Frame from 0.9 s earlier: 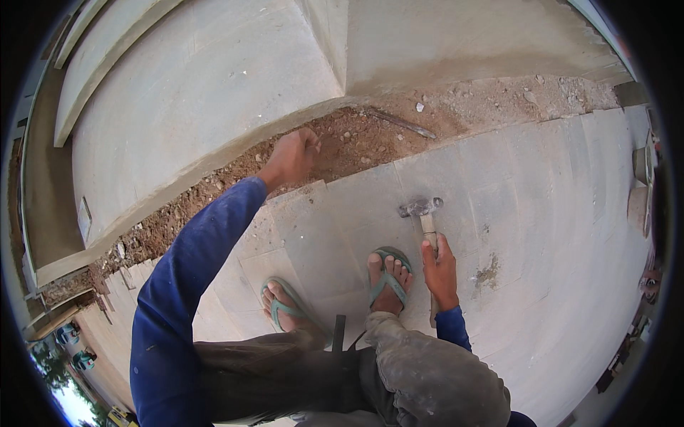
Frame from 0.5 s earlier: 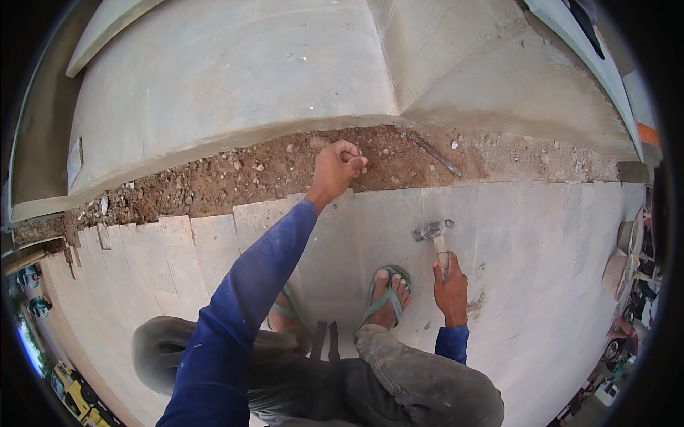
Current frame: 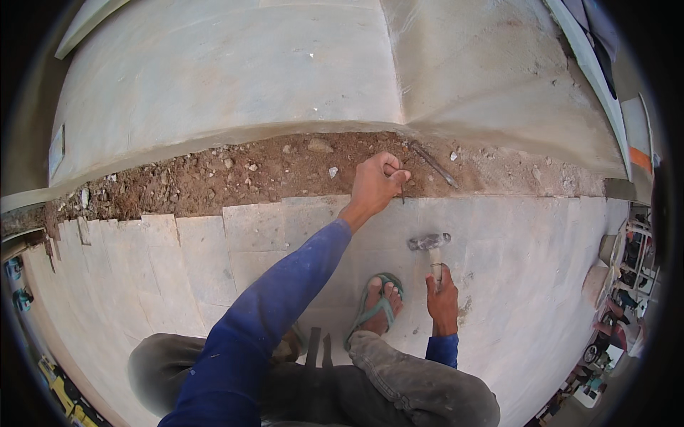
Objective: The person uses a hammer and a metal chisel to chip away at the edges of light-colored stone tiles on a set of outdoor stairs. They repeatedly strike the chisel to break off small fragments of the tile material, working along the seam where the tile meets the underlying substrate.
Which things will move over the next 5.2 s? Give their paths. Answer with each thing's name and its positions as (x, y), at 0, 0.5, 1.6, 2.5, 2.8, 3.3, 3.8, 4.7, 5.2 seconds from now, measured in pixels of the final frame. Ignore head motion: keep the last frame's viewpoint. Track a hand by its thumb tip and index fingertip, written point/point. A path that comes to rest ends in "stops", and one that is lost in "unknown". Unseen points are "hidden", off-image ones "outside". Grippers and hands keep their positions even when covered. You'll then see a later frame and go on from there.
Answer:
ball-peen hammer with wooden handle: (435, 258) (429, 259) (426, 233) (354, 122) (373, 133) (411, 263) (411, 271) (407, 266) (420, 271)
thick metal chisel: (432, 163) (427, 167) (346, 165) (344, 161) (352, 167) (365, 172) (363, 176) (371, 183) (381, 186)
thin dark metal rod: (402, 186) (450, 203) stops
left hand: (409, 171)/(399, 173) (420, 146)/(402, 159) (357, 165)/(352, 171) (354, 168)/(350, 174) (363, 176)/(361, 177) (375, 183)/(371, 169) (361, 187)/(353, 178) (373, 192)/(362, 185) (381, 195)/(377, 184)
right hand: (430, 275)/(439, 265) (423, 275)/(430, 267) (426, 251)/(431, 233) (376, 135)/(366, 108) (393, 159)/(388, 130) (404, 283)/(412, 266) (407, 289)/(410, 285) (398, 282)/(415, 275) (413, 287)/(416, 284)

